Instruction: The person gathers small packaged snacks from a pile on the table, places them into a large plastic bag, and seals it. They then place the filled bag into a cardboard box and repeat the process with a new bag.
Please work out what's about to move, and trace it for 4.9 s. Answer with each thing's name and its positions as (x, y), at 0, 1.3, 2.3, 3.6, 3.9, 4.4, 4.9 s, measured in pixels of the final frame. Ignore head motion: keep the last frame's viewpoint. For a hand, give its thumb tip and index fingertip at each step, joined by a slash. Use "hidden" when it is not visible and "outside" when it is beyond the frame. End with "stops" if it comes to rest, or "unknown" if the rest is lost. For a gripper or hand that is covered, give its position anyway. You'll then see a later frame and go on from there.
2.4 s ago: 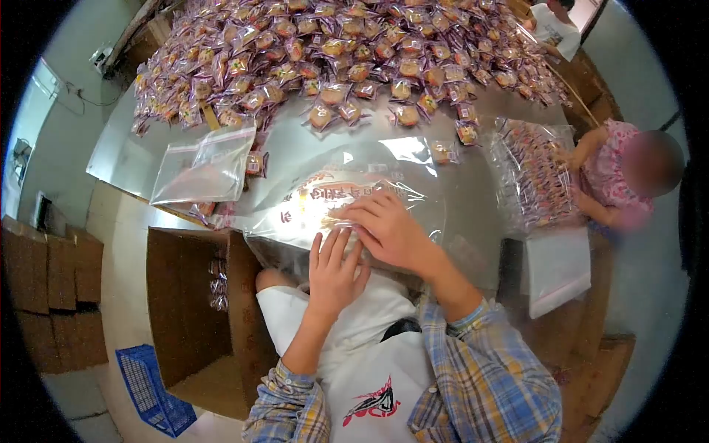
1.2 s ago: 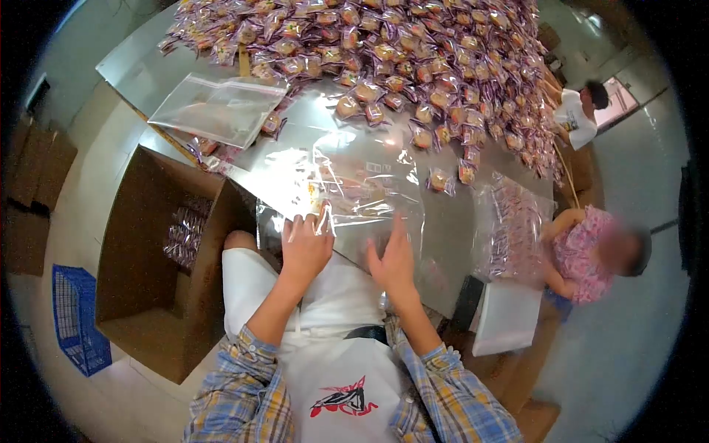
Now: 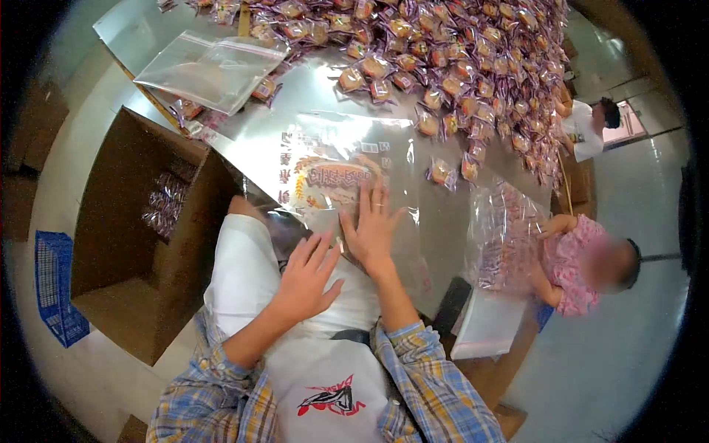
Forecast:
large clear printed plastic bag: (346, 188) (327, 198) (359, 188) (352, 173) stops
left hand: (339, 283)/(338, 245) (263, 251)/(246, 222) (273, 211)/(261, 197) (266, 208)/(258, 189) (266, 208)/(258, 189) (271, 195)/(263, 179) (264, 201)/(256, 184)
right hand: (343, 212)/(366, 184) (332, 256)/(323, 206) (412, 189)/(425, 170) (356, 164)/(328, 155) (383, 160)/(357, 150) (417, 171)/(398, 167) (421, 154)/(406, 152)

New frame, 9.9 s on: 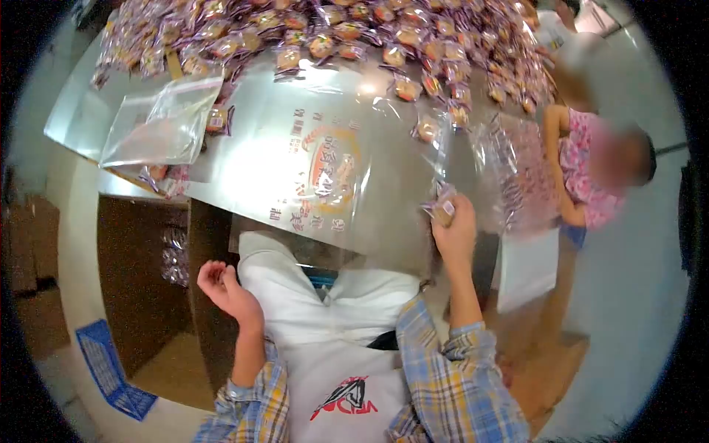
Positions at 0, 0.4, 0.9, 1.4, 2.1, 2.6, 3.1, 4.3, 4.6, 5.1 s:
large clear printed plastic bag: (354, 177) (355, 175) (324, 167) (325, 169) (356, 189) (363, 211) (364, 216) (361, 218) (355, 212) (349, 199)
small cake in purple-edged wrapper: (441, 208) (437, 215) (432, 212) (431, 214) (384, 261) (348, 262) (354, 254) (380, 236) (360, 226) (322, 193)
small cake in purple-edged wrapper: (442, 202) (443, 211) (444, 211) (447, 216) (410, 271) (370, 272) (367, 261) (420, 257) (384, 244) (348, 206)
small cake in purple-edged wrapper: (445, 212) (452, 226) (453, 229) (458, 234) (426, 282) (384, 286) (374, 274) (415, 303) (380, 286) (355, 266)
left hand: (227, 266)/(217, 259) (388, 257)/(367, 205) (353, 230)/(333, 190) (351, 224)/(346, 224) (349, 266)/(356, 257) (341, 282)/(350, 278) (310, 285)/(314, 274) (273, 260)/(286, 251) (305, 273)/(316, 267) (309, 279)/(312, 272)
right hand: (438, 214)/(454, 197) (436, 222)/(456, 207) (434, 221)/(457, 206) (435, 226)/(458, 211) (399, 277)/(409, 244) (370, 278)/(363, 237) (363, 280)/(355, 242) (395, 256)/(402, 229) (384, 219)/(365, 220) (318, 211)/(340, 181)

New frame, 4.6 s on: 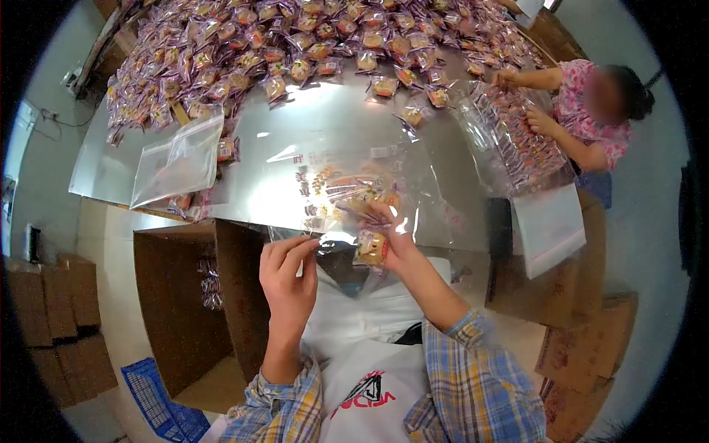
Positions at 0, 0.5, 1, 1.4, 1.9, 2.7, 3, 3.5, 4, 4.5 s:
large clear printed plastic bag: (360, 205) (350, 196) (350, 193) (349, 197) (346, 199) (336, 204) (344, 204) (341, 207) stops
small cake in purple-edged wrapper: (366, 216) (326, 194) (325, 184) (299, 191) (308, 202) (266, 200) (284, 188) (286, 213) (274, 194) (272, 191)
small cake in purple-edged wrapper: (374, 216) (338, 191) (348, 163) (344, 169) stops
small cake in purple-edged wrapper: (371, 248) (345, 236) (364, 210) (380, 187) stops
left hand: (308, 251)/(313, 242) (313, 257)/(311, 247) (315, 256)/(310, 246) (328, 259)/(326, 250) (326, 270)/(324, 262) (348, 279)/(344, 273) (282, 270)/(272, 255) (245, 186)/(249, 182) (247, 180)/(240, 181) (293, 204)/(293, 193)
right hand: (378, 199)/(363, 205) (320, 205)/(337, 178) (351, 172)/(362, 142) (314, 201)/(326, 174) (316, 217)/(321, 182) (271, 210)/(263, 186) (283, 203)/(288, 172) (287, 228)/(279, 196) (270, 208)/(272, 173) (273, 214)/(277, 186)

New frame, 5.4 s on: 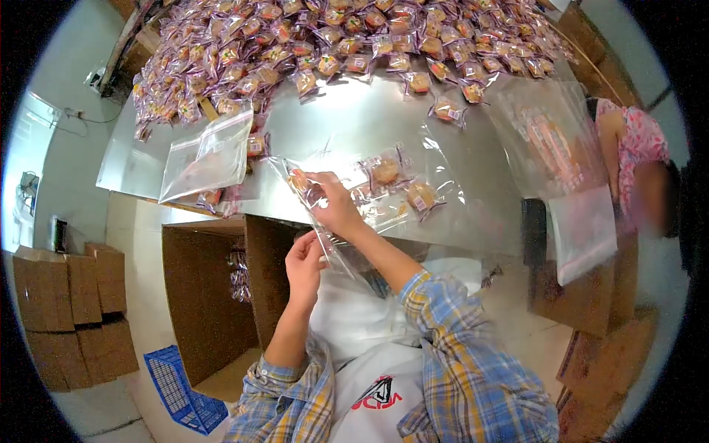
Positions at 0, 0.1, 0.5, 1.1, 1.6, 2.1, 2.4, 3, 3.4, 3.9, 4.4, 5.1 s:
large clear printed plastic bag: (374, 205) (374, 206) (376, 209) (372, 196) (371, 194) (370, 196) (366, 197) (360, 190) (358, 186) (361, 182) (351, 179) (355, 172)
small cake in purple-edged wrapper: (300, 182) (301, 181) (301, 181) (291, 174) (287, 183) (285, 173) (290, 175) (279, 178) (273, 172) stops
small cake in purple-edged wrapper: (384, 171) (384, 171) (384, 171) (384, 171) (384, 171) (384, 171) (366, 151) (298, 175) (296, 162) (292, 173) (282, 170) (294, 163)
left hand: (320, 241)/(311, 228) (322, 253)/(307, 234) (371, 297)/(305, 256) (331, 278)/(325, 257) (254, 227)/(249, 215) (283, 172)/(267, 165) (277, 172)/(264, 164) (277, 177)/(262, 167) (276, 176)/(260, 165) (278, 163)/(255, 162) (274, 166)/(263, 160) (273, 163)/(261, 157)
right hand: (305, 202)/(306, 175) (304, 202)/(304, 174) (305, 196)/(307, 180) (300, 191)/(292, 166) (299, 197)/(291, 180) (325, 189)/(312, 165) (354, 179)/(354, 149) (312, 180)/(313, 160) (298, 172)/(308, 157) (297, 186)/(305, 160) (287, 181)/(280, 155) (296, 183)/(296, 155)

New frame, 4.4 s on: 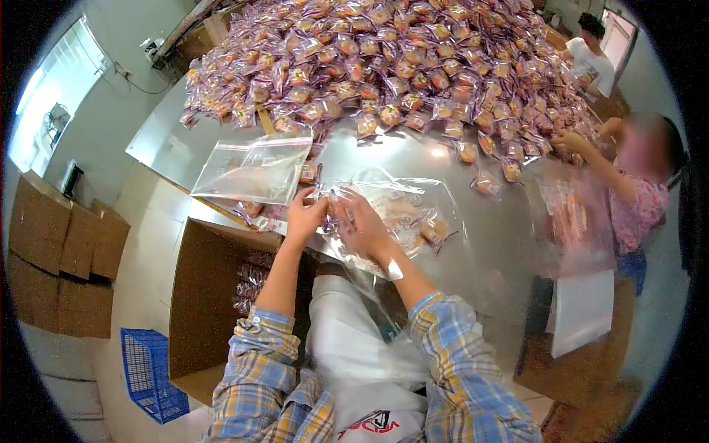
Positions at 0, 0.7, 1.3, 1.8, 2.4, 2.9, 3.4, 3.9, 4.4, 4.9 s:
small cake in purple-edged wrapper: (318, 203) (324, 205) (326, 212) (329, 201) (328, 201) (329, 200) stops
small cake in purple-edged wrapper: (341, 208) (354, 203) (353, 210) (363, 203) (360, 202) (362, 201) (362, 203) (362, 197) (363, 196) (370, 193)
left hand: (324, 199)/(312, 189) (325, 196)/(313, 186) (319, 202)/(307, 187) (325, 201)/(320, 187) (324, 200)/(317, 187) (325, 202)/(322, 188) (333, 207)/(320, 187) (341, 213)/(321, 191) (336, 211)/(320, 190) (324, 201)/(319, 194)
right hand: (336, 217)/(336, 191) (343, 221)/(349, 195) (342, 219)/(343, 190) (341, 216)/(348, 189) (346, 214)/(346, 191) (342, 219)/(341, 196) (346, 217)/(353, 190) (351, 209)/(355, 193) (338, 223)/(339, 195) (346, 220)/(348, 198)

